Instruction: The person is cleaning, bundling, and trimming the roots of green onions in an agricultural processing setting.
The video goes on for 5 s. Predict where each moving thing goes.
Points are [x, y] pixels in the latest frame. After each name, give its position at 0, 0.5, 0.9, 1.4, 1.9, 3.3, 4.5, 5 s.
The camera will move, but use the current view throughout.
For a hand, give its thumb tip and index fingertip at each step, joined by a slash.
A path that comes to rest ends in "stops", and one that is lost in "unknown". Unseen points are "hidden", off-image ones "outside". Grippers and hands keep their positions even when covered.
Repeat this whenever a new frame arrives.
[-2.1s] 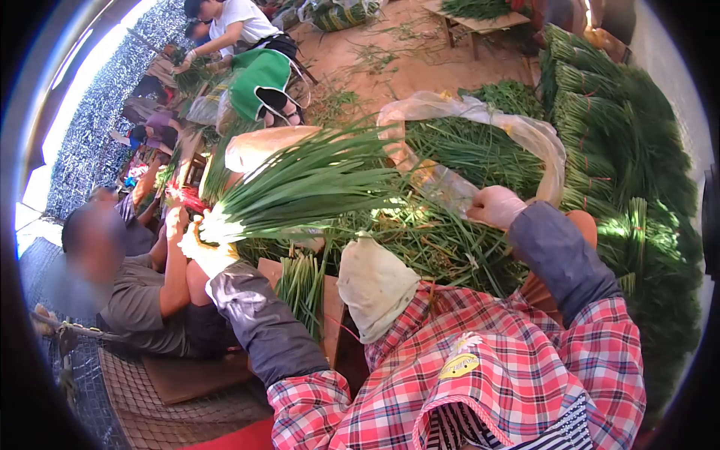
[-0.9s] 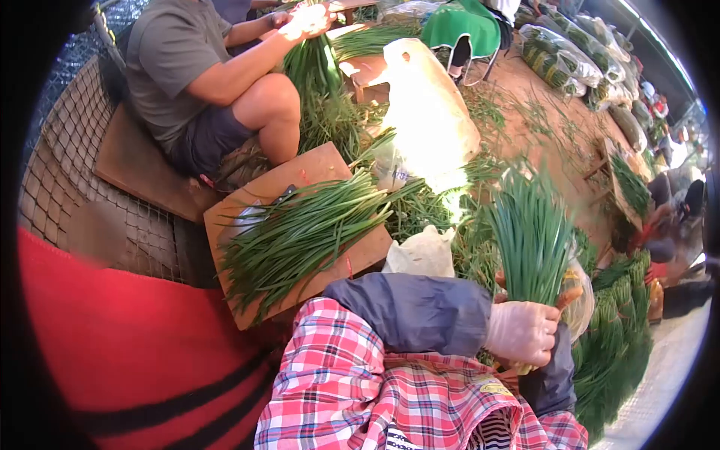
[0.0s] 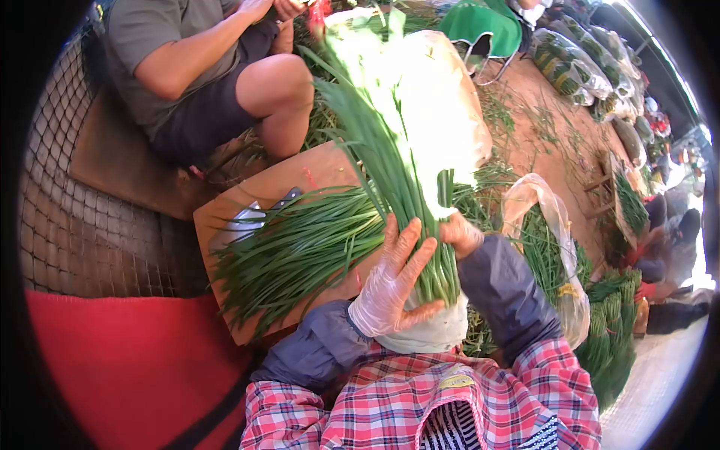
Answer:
bunch of cleaned green onions: [396, 186] [307, 243] [303, 237] [320, 228] [323, 225] [312, 214] [308, 225] [308, 225]
bunch of long leafy green onions: hidden hidden hidden hidden hidden hidden [582, 283] [589, 295]
left hand: [440, 303]/[437, 242] [377, 271]/[361, 242] [350, 258]/[329, 207] [352, 263]/[337, 204] [359, 273]/[340, 205] [371, 253]/[361, 195] [540, 328]/[545, 314] [537, 282]/[540, 271]
right hand: [443, 233]/[403, 196] [345, 230]/[316, 211] [348, 228]/[329, 205] [395, 183]/[400, 171] [374, 270]/[374, 264] [534, 323]/[554, 301] [590, 322]/[587, 311] [595, 345]/[587, 328]

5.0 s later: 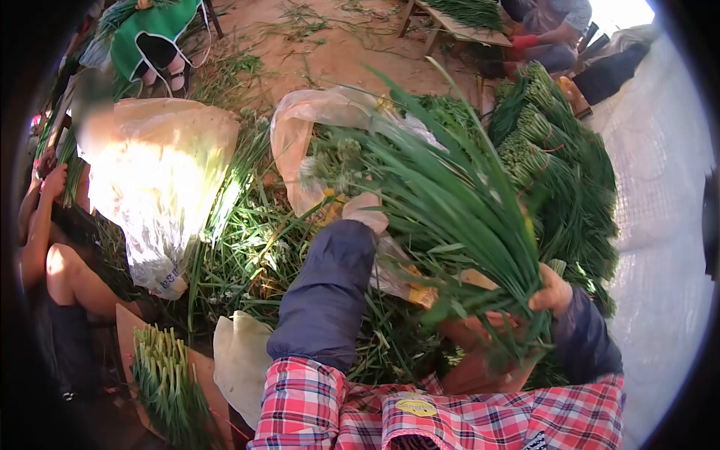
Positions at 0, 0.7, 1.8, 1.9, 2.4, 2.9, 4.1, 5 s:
bunch of long leafy green onions: [467, 214] [429, 183] [309, 292] [303, 282] [290, 279] [312, 282] [388, 229] [391, 269]
flowering stalks with round heads: [335, 163] hidden [251, 174] [274, 156] [296, 168] [307, 160] outside [201, 91]
left hand: [392, 218]/[386, 198] [344, 301]/[374, 223] [360, 321]/[346, 296] [358, 319]/[342, 295] [352, 322]/[337, 294] [352, 352]/[355, 301] [374, 339]/[375, 309] [386, 334]/[386, 314]
right hand: [532, 306]/[503, 266] [449, 332]/[431, 278] [225, 343]/[234, 232] [228, 319]/[240, 230] [228, 314]/[234, 225] [279, 241]/[274, 176] unknown

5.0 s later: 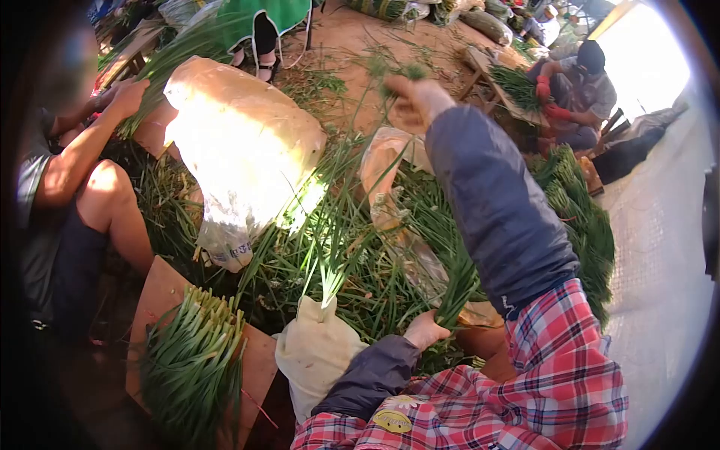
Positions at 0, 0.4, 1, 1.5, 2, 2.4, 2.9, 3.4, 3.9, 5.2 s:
bunch of long leafy green onions: [459, 281] [456, 247] [563, 279] [555, 297] [554, 281] [644, 238] [636, 302] [477, 313] [445, 398] [328, 380]
left hand: [447, 332]/[445, 318] [454, 316]/[448, 299] [485, 337]/[487, 306] [472, 358]/[476, 333] [449, 322]/[445, 305] [414, 313]/[396, 294] [542, 366]/[560, 316] [484, 337]/[483, 317] [438, 434]/[446, 404] [342, 407]/[341, 374]
right hand: [397, 75]/[404, 78] [516, 210]/[501, 218] [508, 349]/[531, 271] [607, 251]/[600, 238] [624, 229]/[621, 223] [690, 210]/[688, 224] [672, 280]/[657, 295] [558, 307]/[543, 289] [616, 244]/[574, 221] [355, 358]/[368, 279]

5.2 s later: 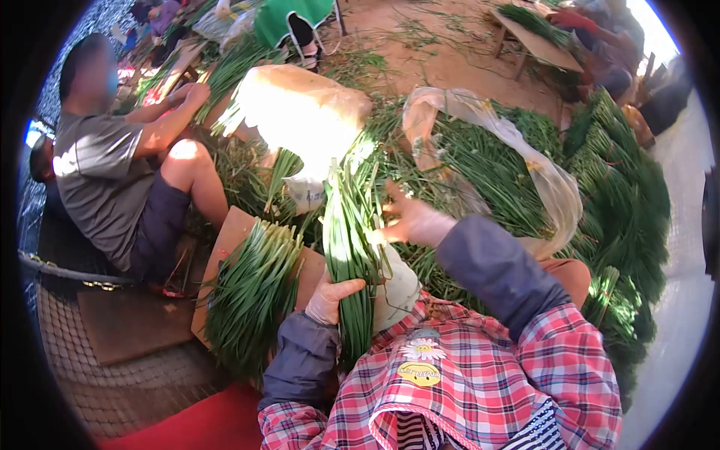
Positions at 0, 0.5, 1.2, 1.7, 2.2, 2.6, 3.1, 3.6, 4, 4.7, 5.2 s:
bunch of long leafy green onions: [352, 259] [364, 283] [402, 271] [409, 284] [416, 273] [434, 273] [455, 265] [416, 280] [395, 288] [399, 282] [360, 272]
left hand: [360, 283]/[366, 259] [367, 314]/[377, 299] [406, 301]/[411, 279] [412, 295]/[416, 274] [413, 277]/[410, 254] [420, 286]/[423, 272] [438, 336]/[442, 308] [386, 338]/[388, 305] [379, 330]/[375, 298] [400, 322]/[396, 303] [374, 317]/[375, 301]
right hand: [373, 235]/[388, 180] [481, 120]/[471, 118] [433, 220]/[413, 195] [444, 239]/[422, 239] [430, 247]/[423, 235] [460, 223]/[450, 213] [495, 215]/[466, 186] [476, 256]/[461, 249] [472, 215]/[469, 198] [430, 267]/[424, 267] [503, 240]/[500, 225]

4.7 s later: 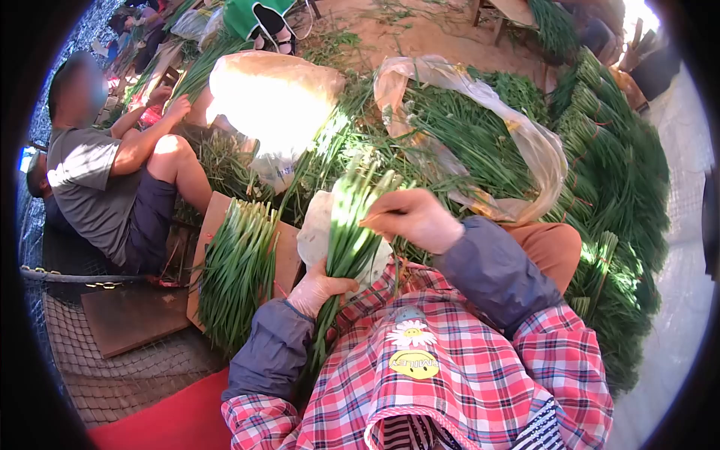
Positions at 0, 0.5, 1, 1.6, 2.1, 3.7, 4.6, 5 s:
bunch of long leafy green onions: [349, 242] [313, 235] [357, 239] [331, 240] [334, 240] [304, 238] [309, 232] [357, 222]
left hand: [357, 285]/[356, 267] [329, 280]/[332, 265] [343, 295]/[345, 272] [328, 288]/[336, 270] [331, 288]/[343, 281] [313, 278]/[335, 274] [329, 276]/[330, 262] [350, 282]/[348, 263]
right hand: [373, 222]/[368, 223] [470, 197]/[468, 182] [388, 216]/[374, 203] [434, 172]/[422, 163] [396, 214]/[381, 196] [455, 197]/[446, 181] [474, 143]/[473, 150] [413, 161]/[396, 142]

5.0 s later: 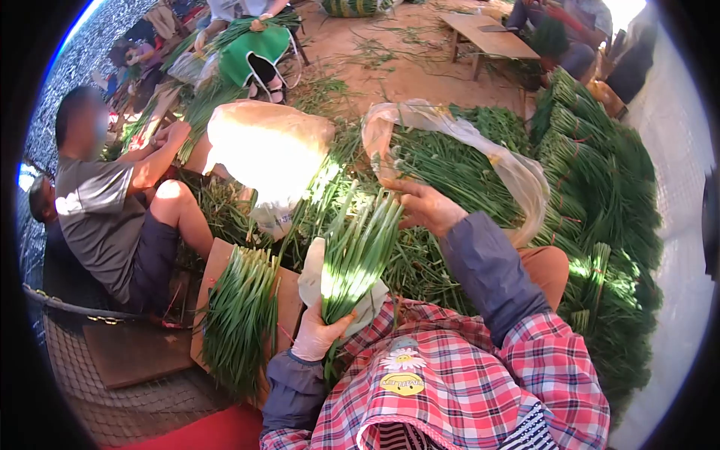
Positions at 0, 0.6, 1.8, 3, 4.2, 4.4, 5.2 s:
bunch of long leafy green onions: [352, 264] [343, 286] [401, 206] [403, 278] [387, 262] [386, 258] [338, 200]
left hand: [350, 318]/[346, 301] [331, 333]/[333, 315] [383, 268]/[375, 217] [357, 232]/[377, 222] [337, 235]/[340, 224] [345, 232]/[345, 222] [282, 169]/[279, 160]
right hand: [398, 207]/[383, 190] [395, 265]/[385, 253] [409, 158]/[405, 150] [375, 254]/[385, 234] [383, 265]/[373, 247] [384, 249]/[377, 249] [378, 214]/[368, 189]

